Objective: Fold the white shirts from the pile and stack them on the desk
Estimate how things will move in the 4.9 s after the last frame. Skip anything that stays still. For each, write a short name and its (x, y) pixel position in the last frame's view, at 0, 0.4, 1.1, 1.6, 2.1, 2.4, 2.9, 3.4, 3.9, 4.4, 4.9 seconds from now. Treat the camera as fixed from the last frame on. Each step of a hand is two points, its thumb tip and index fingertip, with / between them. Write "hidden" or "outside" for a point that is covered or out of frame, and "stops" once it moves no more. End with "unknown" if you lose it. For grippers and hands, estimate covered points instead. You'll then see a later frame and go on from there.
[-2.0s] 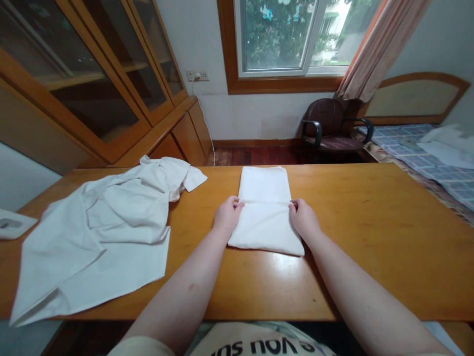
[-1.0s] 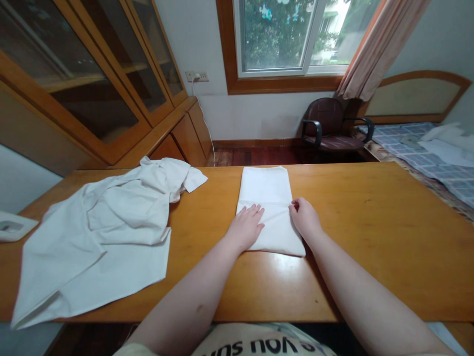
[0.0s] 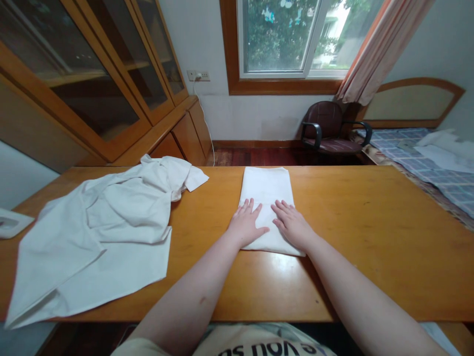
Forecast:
folded white shirt: (267, 209) (267, 209) (267, 208) (268, 209) (268, 206) (267, 205) (268, 207) (267, 209) (270, 210) (265, 210) (259, 196)
left hand: (269, 228)/(261, 205) (261, 218)/(259, 204) (268, 226)/(272, 215) (260, 219)/(261, 206) (254, 215)/(258, 204) (254, 215)/(257, 204) (254, 215)/(257, 204) (243, 214)/(250, 211) (247, 233)/(255, 212) (243, 215)/(248, 210) (237, 201)/(235, 203)

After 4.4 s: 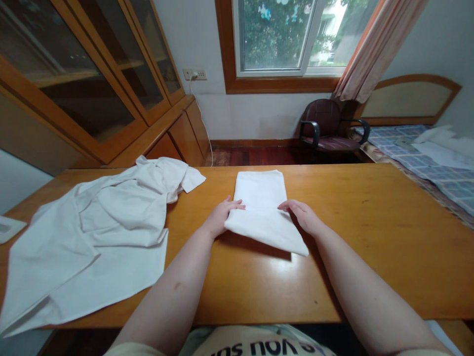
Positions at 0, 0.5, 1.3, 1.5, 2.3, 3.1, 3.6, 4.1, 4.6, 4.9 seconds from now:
folded white shirt: (264, 211) (257, 196) (255, 202) (255, 204) (255, 206) (255, 207) (253, 207) stops
left hand: (241, 215)/(246, 211) (235, 201)/(233, 204) (230, 198)/(230, 201) (228, 199)/(224, 194) (232, 202)/(228, 194) (261, 217)/(254, 196) (255, 209)/(249, 194) (234, 198)/(225, 193) (231, 189)/(226, 192) (230, 190)/(223, 189)
right hand: (288, 203)/(280, 210) (281, 214)/(275, 211) (278, 205)/(279, 212) (279, 205)/(281, 211) (280, 205)/(281, 212) (281, 206)/(283, 210) (260, 201)/(260, 188) (257, 202)/(259, 188) unknown

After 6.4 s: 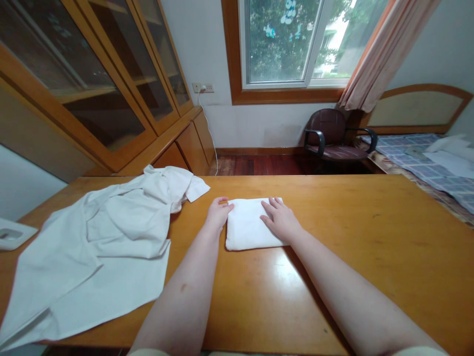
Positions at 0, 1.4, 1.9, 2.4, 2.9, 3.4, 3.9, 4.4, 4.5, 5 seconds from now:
folded white shirt: (255, 223) (257, 223) (258, 223) (255, 223) (256, 222) (257, 223) (264, 221) (263, 223) (264, 224) (266, 242)
left hand: (232, 205)/(227, 198) (257, 213)/(241, 197) (248, 209)/(236, 197) (246, 208)/(237, 197) (265, 219)/(262, 204) (252, 223)/(248, 208) (246, 211)/(246, 199) (230, 211)/(232, 209) (232, 212)/(234, 210) (238, 218)/(239, 213)
right hand: (262, 216)/(263, 202) (261, 214)/(273, 197) (269, 210)/(279, 196) (253, 226)/(259, 205) (266, 218)/(268, 202) (266, 218)/(269, 201) (271, 224)/(282, 208) (273, 216)/(279, 201) (274, 215)/(280, 203) (275, 209)/(278, 213)

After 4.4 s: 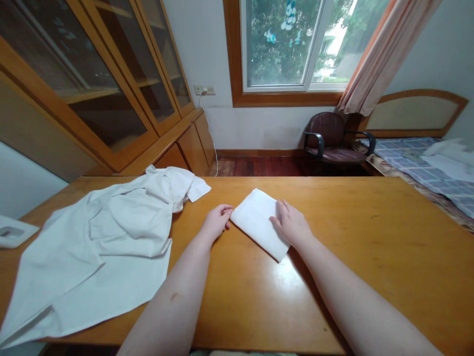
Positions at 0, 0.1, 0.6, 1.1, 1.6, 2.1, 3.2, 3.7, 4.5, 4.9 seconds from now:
folded white shirt: (263, 223) (264, 224) (267, 242) (270, 246) (269, 246) (269, 247) (268, 245) stops
left hand: (231, 211)/(233, 209) (233, 213)/(234, 211) (239, 218)/(240, 213) (241, 214)/(241, 214) (238, 213)/(236, 207) (263, 224)/(255, 207) (262, 224)/(256, 207) (259, 226)/(255, 208) (267, 249)/(260, 226) (251, 237)/(243, 221)
right hand: (273, 216)/(279, 202) (274, 216)/(280, 204) (276, 210)/(278, 214) (274, 210)/(279, 216) (274, 209)/(278, 212) (263, 221)/(261, 206) (265, 217)/(263, 205) (265, 216)/(263, 206) (270, 239)/(268, 221) (292, 227)/(288, 226)

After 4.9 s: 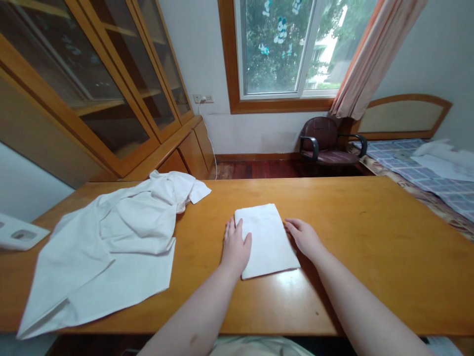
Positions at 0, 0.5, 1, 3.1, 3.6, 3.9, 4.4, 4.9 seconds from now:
folded white shirt: (264, 239) (261, 239) (256, 234) (368, 205) stops
left hand: (249, 234)/(241, 220) (245, 225)/(239, 215) (238, 227)/(250, 222) (237, 218)/(244, 215) (237, 218)/(245, 215) (237, 218)/(245, 216) (241, 221)/(246, 218) (240, 221)/(241, 218)
right hand: (286, 223)/(283, 223) (278, 235)/(281, 237) (276, 231)/(273, 227) (383, 203)/(387, 202) (343, 197)/(351, 189) (344, 196)/(352, 189) (347, 196)/(352, 193) (277, 214)/(280, 223)

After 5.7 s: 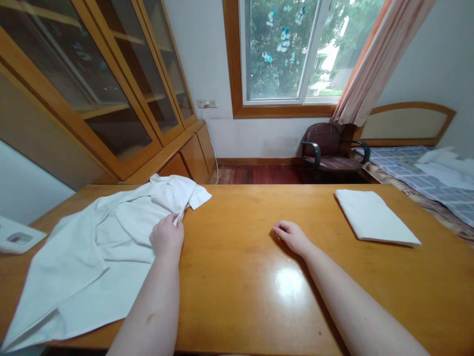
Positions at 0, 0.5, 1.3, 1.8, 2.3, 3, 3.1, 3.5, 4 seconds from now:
crumpled white shirt: (114, 247) (114, 246) (127, 247) (128, 248) (138, 238) (167, 253) (171, 253) (197, 258) (236, 260)
left hand: (181, 221)/(178, 216) (169, 215)/(166, 212) (206, 233)/(206, 232) (170, 201)/(161, 191) (151, 188)/(148, 181) (206, 212)/(209, 207) (218, 218)/(223, 213) (248, 229)/(253, 232) (293, 250)/(294, 240)
right hand: (274, 229)/(277, 236) (274, 229)/(277, 236) (273, 229)/(276, 237) (273, 229)/(276, 236) (274, 229)/(276, 236) (273, 230)/(275, 236) (273, 229)/(276, 236) (274, 229)/(276, 236) (286, 217)/(285, 224)

